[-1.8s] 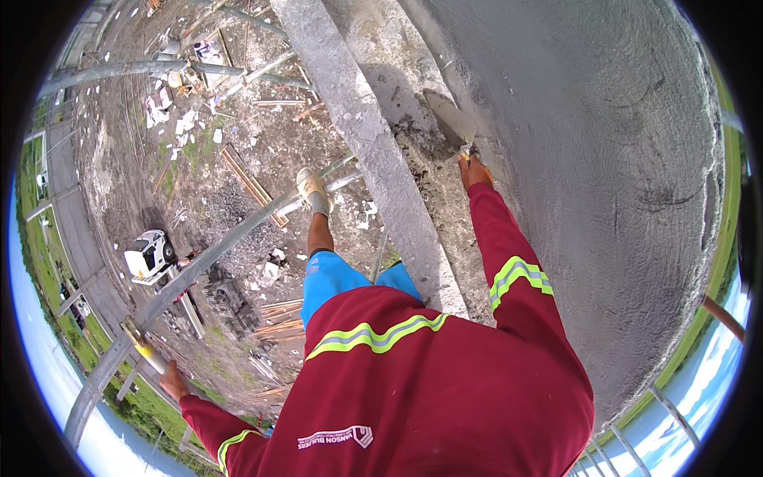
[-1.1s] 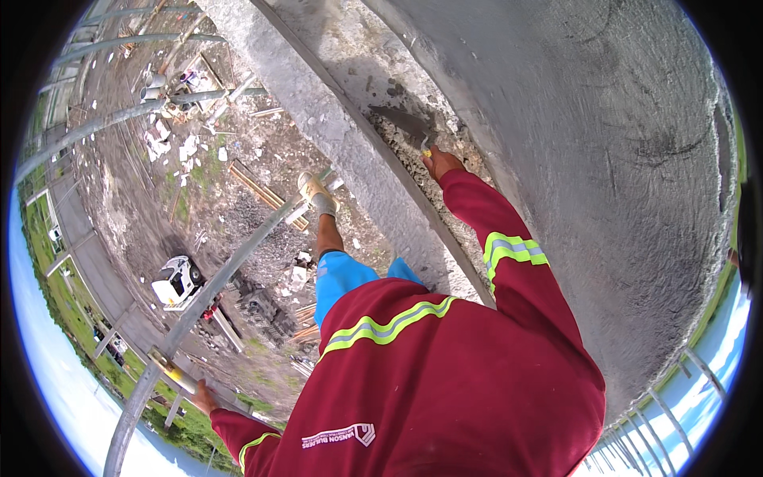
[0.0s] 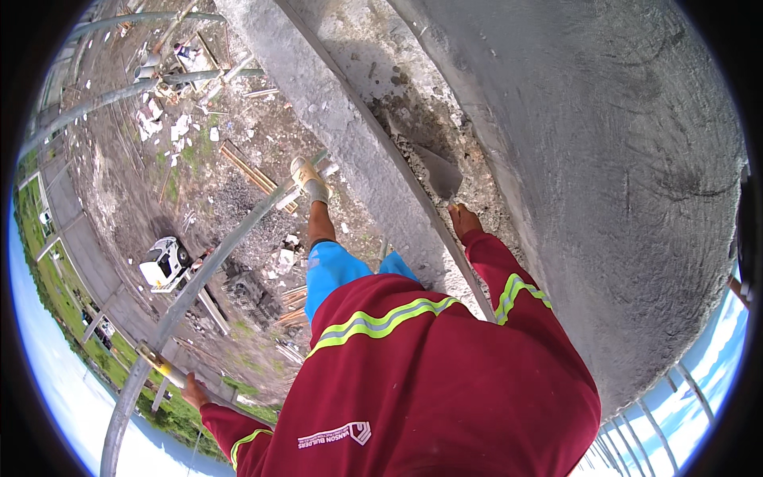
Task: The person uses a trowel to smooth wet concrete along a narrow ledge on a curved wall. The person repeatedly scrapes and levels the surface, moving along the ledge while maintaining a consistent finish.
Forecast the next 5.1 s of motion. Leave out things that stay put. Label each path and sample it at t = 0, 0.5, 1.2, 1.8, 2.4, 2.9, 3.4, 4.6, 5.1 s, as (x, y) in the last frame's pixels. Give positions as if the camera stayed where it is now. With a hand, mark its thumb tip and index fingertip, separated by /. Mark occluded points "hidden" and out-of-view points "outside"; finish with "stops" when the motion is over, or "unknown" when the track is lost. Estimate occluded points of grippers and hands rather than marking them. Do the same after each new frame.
pointed trowel with yellow handle: (441, 175) (431, 155) (417, 117) (299, 43) (469, 215) (445, 157) (412, 124) (471, 171) (474, 177)
right hand: (452, 205)/(458, 210) (441, 180)/(446, 191) (454, 147)/(455, 173) (337, 111)/(351, 98) (474, 237)/(473, 253) (457, 193)/(453, 211) (428, 156)/(428, 173) (480, 196)/(475, 214) (483, 211)/(477, 230)

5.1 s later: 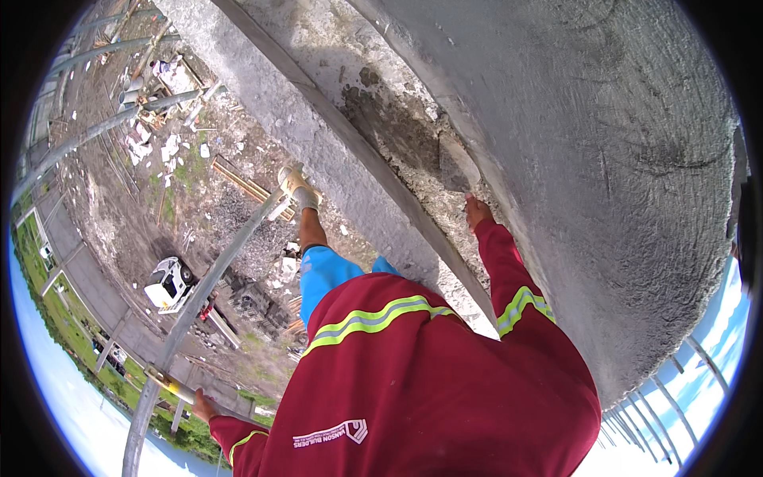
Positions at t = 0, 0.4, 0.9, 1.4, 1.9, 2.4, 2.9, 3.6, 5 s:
pointed trowel with yellow handle: (458, 168) (444, 173) (433, 144) (434, 133) (451, 173) (428, 147) (434, 123) (433, 126) (407, 120)
right hand: (470, 202)/(466, 221) (456, 205)/(457, 219) (443, 181)/(452, 189) (446, 162)/(448, 176) (459, 188)/(454, 205) (442, 184)/(448, 191) (441, 154)/(451, 157) (434, 155)/(443, 159) (424, 155)/(435, 156)

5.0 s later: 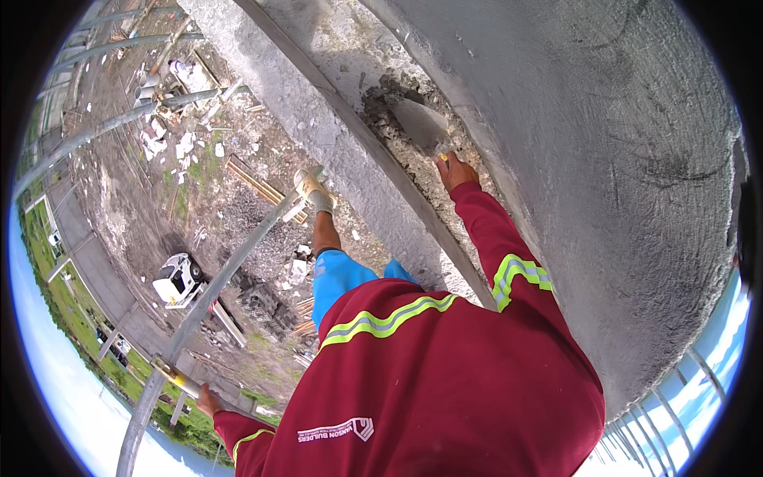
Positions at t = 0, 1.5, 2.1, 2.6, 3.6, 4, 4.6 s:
pointed trowel with yellow handle: (424, 128) (444, 154) (431, 126) (424, 126) (403, 107) (433, 137) (405, 123)
right hand: (440, 163)/(451, 164) (446, 162)/(443, 179) (437, 159)/(447, 163) (433, 156)/(445, 158) (421, 143)/(427, 132) (442, 164)/(449, 162) (409, 151)/(419, 145)

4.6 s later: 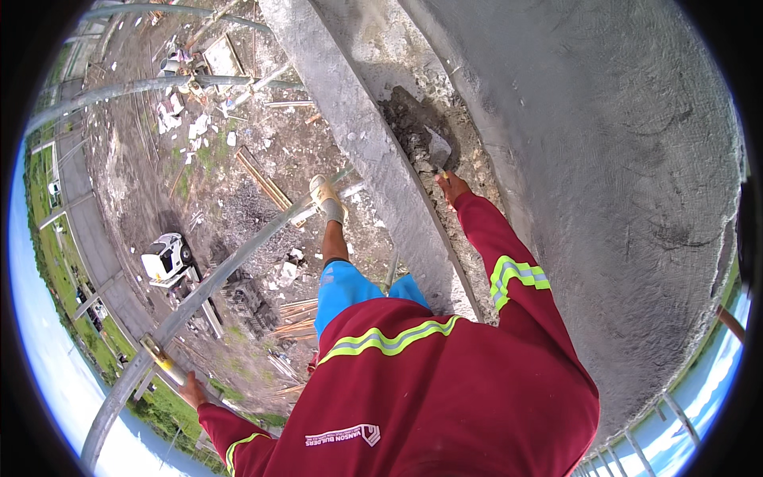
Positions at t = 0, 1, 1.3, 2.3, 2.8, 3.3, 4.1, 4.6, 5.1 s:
pointed trowel with yellow handle: (435, 150) (424, 77) (297, 69) (443, 143) (427, 143) (413, 121) (361, 44) (366, 39) (444, 180)
right hand: (435, 178)/(444, 174) (437, 136)/(423, 129) (342, 127)/(349, 102) (459, 174)/(463, 166) (430, 168)/(436, 169) (427, 149)/(435, 142) (383, 120)/(380, 98) (398, 106)/(400, 95) (453, 211)/(457, 214)

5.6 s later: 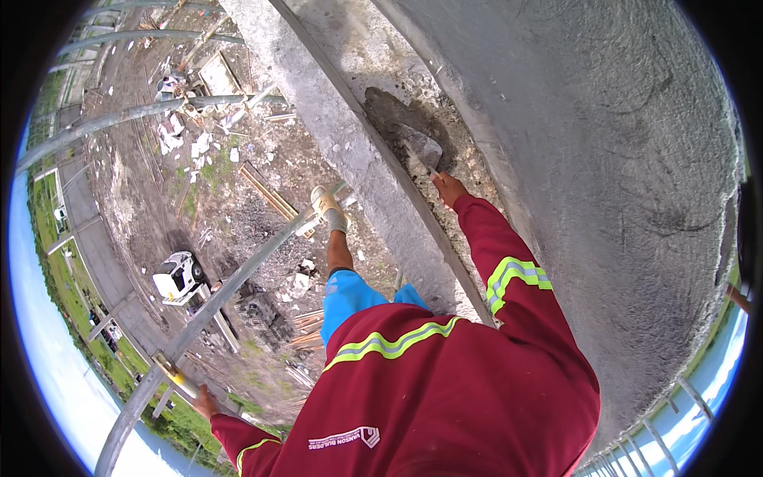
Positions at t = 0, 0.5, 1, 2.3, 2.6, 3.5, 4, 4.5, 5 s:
pointed trowel with yellow handle: (423, 149) (414, 132) (369, 69) (467, 192) (464, 185) (457, 154) (452, 137) (453, 159) (444, 128)
right hand: (432, 177)/(435, 185) (431, 151)/(441, 165) (405, 122)/(410, 129) (482, 223)/(484, 232) (476, 209)/(482, 213) (469, 183)/(477, 190) (456, 156)/(460, 165) (455, 172)/(458, 181) (449, 152)/(452, 161)

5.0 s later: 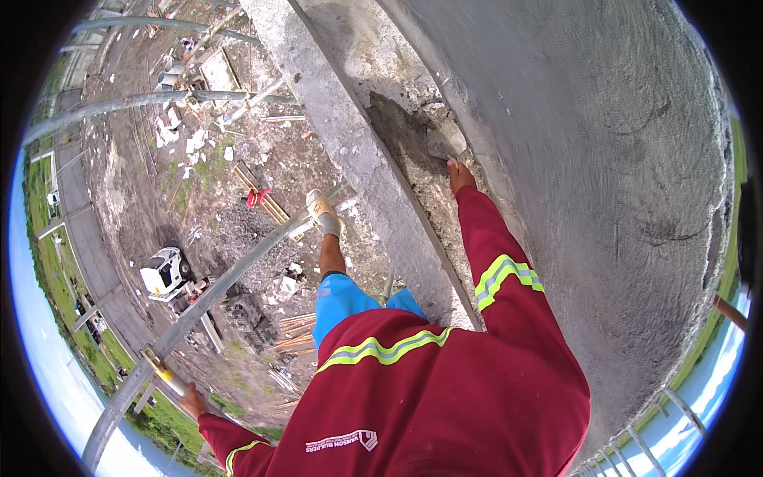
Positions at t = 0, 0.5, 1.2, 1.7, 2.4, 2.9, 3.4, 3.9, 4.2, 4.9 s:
pointed trowel with yellow handle: (445, 138) (439, 126) (459, 180) (450, 132) (424, 126) (407, 85) (430, 102) (435, 135) (422, 160) (422, 160)
left hand: (190, 383)/(188, 386) (190, 383)/(191, 387) (191, 384)/(190, 387) (189, 384)/(192, 389) (192, 383)/(190, 385) (192, 385)/(193, 389) (192, 382)/(191, 385) (187, 375)/(188, 380) (178, 364)/(177, 366) (190, 370)/(188, 374)
right hand: (448, 162)/(450, 171) (450, 158)/(447, 168) (471, 210)/(468, 217) (453, 167)/(463, 168) (433, 142)/(438, 153) (422, 123)/(420, 132) (436, 141)/(441, 150) (412, 149)/(422, 130) (354, 179)/(389, 129) (381, 169)/(401, 135)

